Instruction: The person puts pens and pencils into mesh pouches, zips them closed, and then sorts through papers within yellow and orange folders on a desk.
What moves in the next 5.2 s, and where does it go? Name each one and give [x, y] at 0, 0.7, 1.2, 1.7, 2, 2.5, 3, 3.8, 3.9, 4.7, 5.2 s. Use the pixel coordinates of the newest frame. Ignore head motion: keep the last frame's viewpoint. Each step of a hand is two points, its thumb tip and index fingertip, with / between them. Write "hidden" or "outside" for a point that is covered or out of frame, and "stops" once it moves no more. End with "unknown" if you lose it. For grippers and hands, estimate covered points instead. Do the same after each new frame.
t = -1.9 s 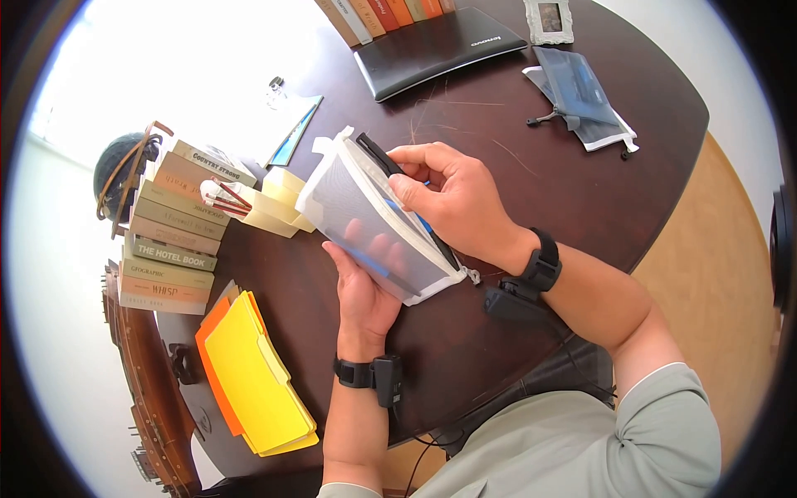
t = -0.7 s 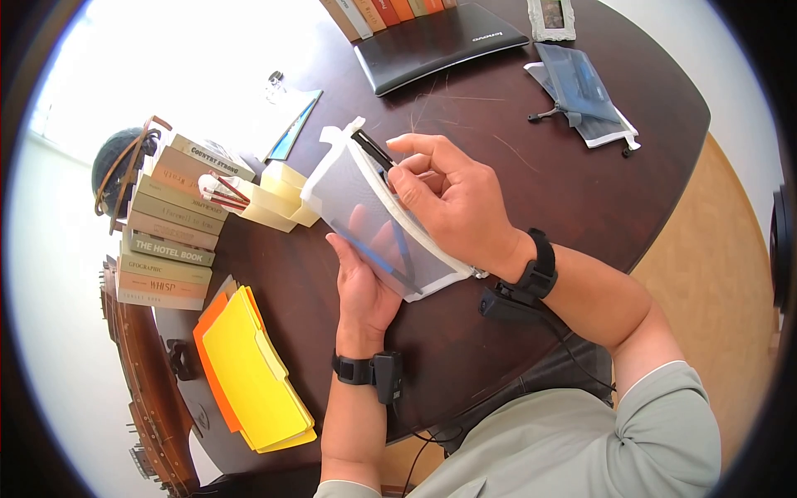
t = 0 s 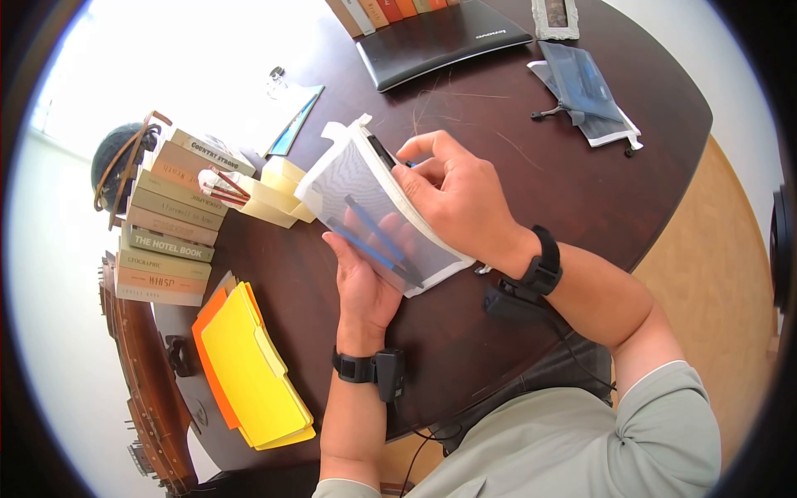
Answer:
white mesh zipper pouch: [377, 214] [374, 219] [386, 218] [396, 219] [402, 222] [396, 220] [388, 221] [343, 228] [346, 227] [353, 221] [378, 213]
black and blue pair of pens: [401, 174] [392, 210] [387, 233] [390, 246] [385, 245] [388, 229] [373, 243] [353, 253] [355, 253] hidden hidden
bunch of blue pens: hidden [427, 181] [427, 181] [427, 181] [427, 181] [427, 181] [424, 180] [421, 179] [422, 171] [425, 144] [412, 154]
left hand: [324, 233]/[363, 201] [329, 231]/[369, 198] [335, 228]/[376, 200] [343, 225]/[386, 201] [353, 225]/[391, 204] [347, 227]/[389, 205] [331, 232]/[367, 200] [319, 243]/[330, 213] [316, 244]/[330, 211] [318, 239]/[332, 207] [323, 234]/[362, 204]
right hand: [399, 176]/[401, 157] [403, 227]/[402, 219] [397, 230]/[400, 219] [398, 253]/[399, 242] [400, 268]/[403, 243] [397, 248]/[407, 235] [395, 192]/[395, 183] [428, 189]/[423, 159] [431, 187]/[425, 158] [425, 154]/[431, 151] [409, 152]/[408, 163]

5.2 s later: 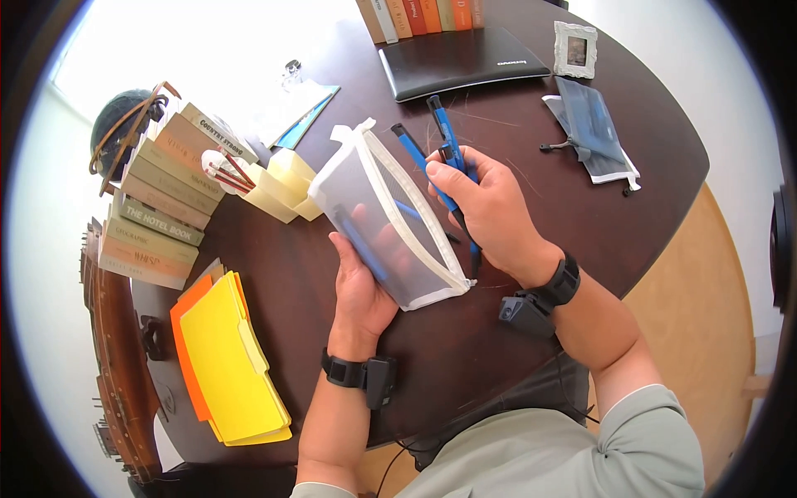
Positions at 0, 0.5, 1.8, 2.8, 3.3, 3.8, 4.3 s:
white mesh zipper pouch: [386, 220] [390, 221] [405, 224] [427, 233] [398, 222] [395, 223] [388, 221]
bunch of blue pens: [450, 168] [440, 181] [466, 188] [459, 162] [485, 143] [420, 175] [408, 170]
left hand: [329, 233]/[371, 209] [333, 234]/[372, 205] [343, 231]/[384, 207] [367, 233]/[415, 219] [341, 238]/[381, 209] [337, 239]/[392, 217] [329, 241]/[385, 214]
right hand: [435, 165]/[431, 176] [417, 196]/[423, 197] [481, 135]/[449, 142] [469, 153]/[475, 112] [507, 119]/[506, 91] [422, 180]/[421, 147] [425, 176]/[423, 155]

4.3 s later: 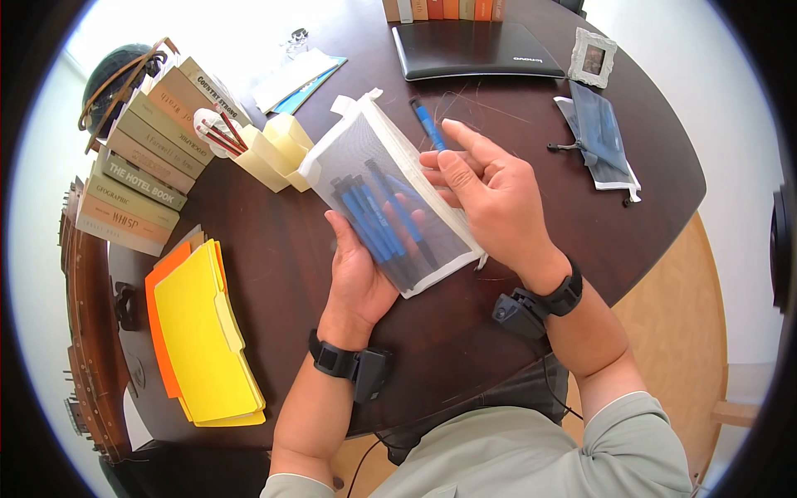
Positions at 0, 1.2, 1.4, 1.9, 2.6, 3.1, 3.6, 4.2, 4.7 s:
white mesh zipper pouch: [389, 199] [339, 201] [342, 199] [357, 200] [377, 199] [400, 213] [399, 214] [374, 202] [358, 198]
blue pen with black tip: [421, 198] [421, 198] [421, 197] [470, 125] [358, 195] [399, 198] hidden hidden hidden
left hand: [324, 214]/[386, 191] [314, 212]/[333, 189] [322, 212]/[345, 208] [319, 210]/[343, 184] [321, 210]/[377, 187] [337, 204]/[397, 200] [336, 204]/[400, 202] [330, 204]/[382, 193] [352, 210]/[362, 199]
right hand: [444, 154]/[439, 134] [436, 164]/[437, 144] [420, 203]/[420, 172] [468, 136]/[468, 113] [420, 185]/[419, 169] [407, 210]/[409, 190] [406, 213]/[408, 200] [406, 225]/[387, 187] [422, 185]/[411, 164]

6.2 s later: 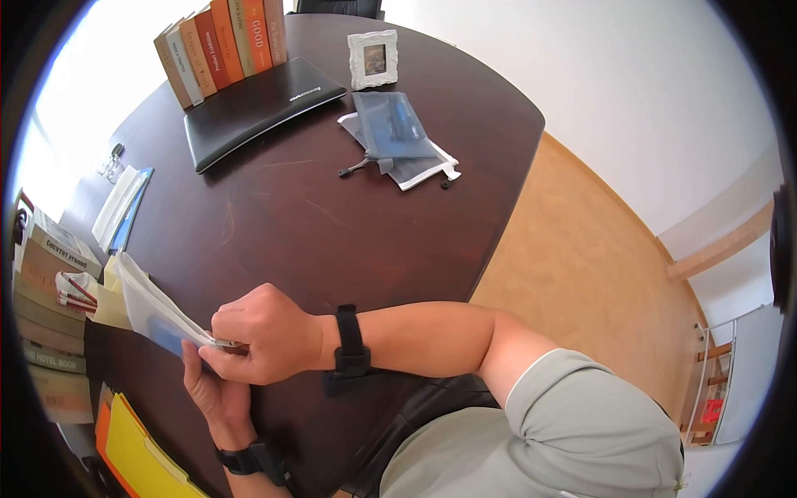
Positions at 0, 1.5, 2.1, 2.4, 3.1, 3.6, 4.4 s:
white mesh zipper pouch: [159, 314] [182, 314] [208, 314] [205, 317] [227, 317] stops
left hand: [181, 342]/[198, 322] [193, 335]/[184, 307] [223, 340]/[207, 302] [224, 340]/[208, 303] [239, 343]/[225, 309] [253, 349]/[225, 303] [193, 336]/[220, 300]
right hand: [212, 350]/[243, 345] [206, 283]/[214, 285] [214, 264]/[206, 243] [211, 271]/[201, 249] [220, 331]/[223, 302] [218, 341]/[219, 294] [211, 330]/[210, 306]

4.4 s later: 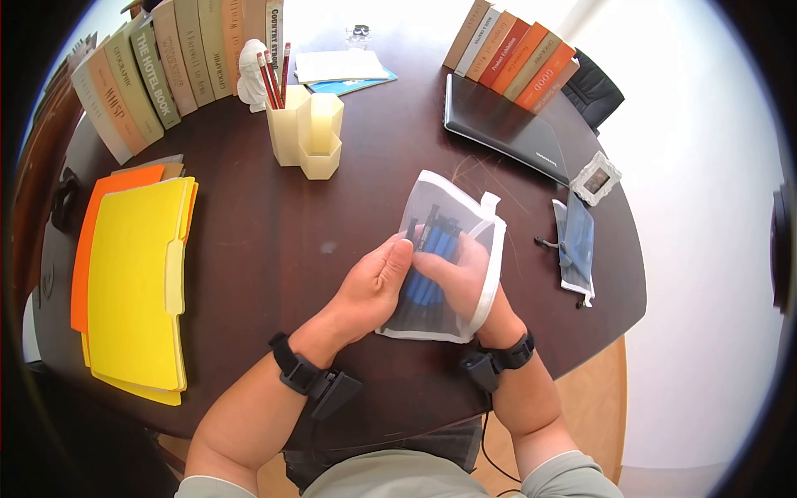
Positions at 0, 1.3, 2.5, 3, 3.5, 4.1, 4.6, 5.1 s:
white mesh zipper pouch: [445, 259] [440, 253] [437, 250] [433, 247] [428, 244] stops
left hand: [407, 242]/[429, 238] [386, 224]/[410, 221] [387, 221]/[415, 221] [381, 220]/[413, 216] [377, 217]/[405, 215] [374, 218]/[404, 217] [377, 215]/[412, 212] [376, 217]/[411, 213]
right hand: [421, 254]/[419, 234] [433, 250]/[431, 232] [431, 251]/[431, 247] [431, 249]/[430, 243] [445, 236]/[441, 230] [442, 235]/[439, 230] [442, 233]/[442, 230] [440, 234]/[442, 222]

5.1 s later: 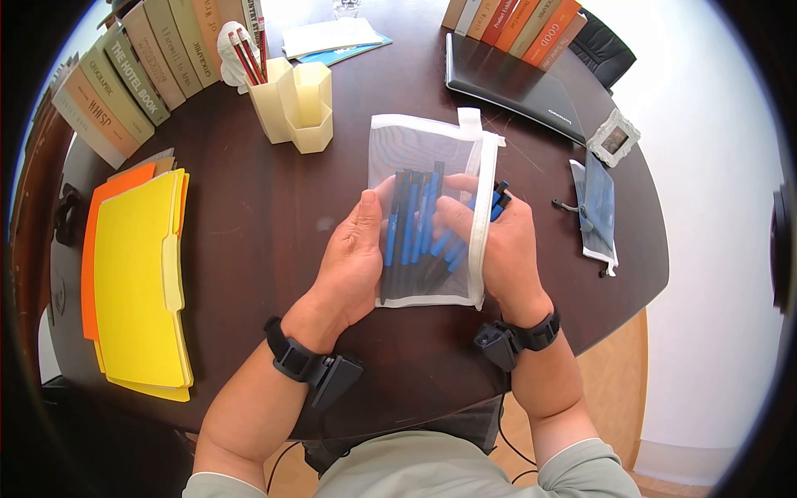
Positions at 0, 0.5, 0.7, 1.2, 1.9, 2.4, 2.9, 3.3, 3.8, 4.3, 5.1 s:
white mesh zipper pouch: [431, 212] [431, 212] [431, 211] [431, 212] [430, 212] [436, 218] [442, 233] [435, 232] [447, 237] [442, 242] [442, 235]
left hand: [370, 188]/[412, 180] [367, 187]/[408, 179] [367, 187]/[408, 179] [368, 186]/[409, 179] [369, 187]/[408, 180] [375, 191]/[412, 193] [385, 203]/[415, 215] [394, 213]/[411, 219] [438, 242]/[440, 227] [439, 244]/[443, 235] [435, 236]/[442, 228]
right hand: [444, 202]/[446, 188] [439, 199]/[448, 183] [437, 201]/[448, 179] [437, 198]/[449, 177] [431, 204]/[449, 177] [423, 218]/[437, 197] [438, 245]/[452, 236] [439, 237]/[438, 211] [442, 232]/[448, 197] [430, 225]/[426, 210] [432, 217]/[426, 213]

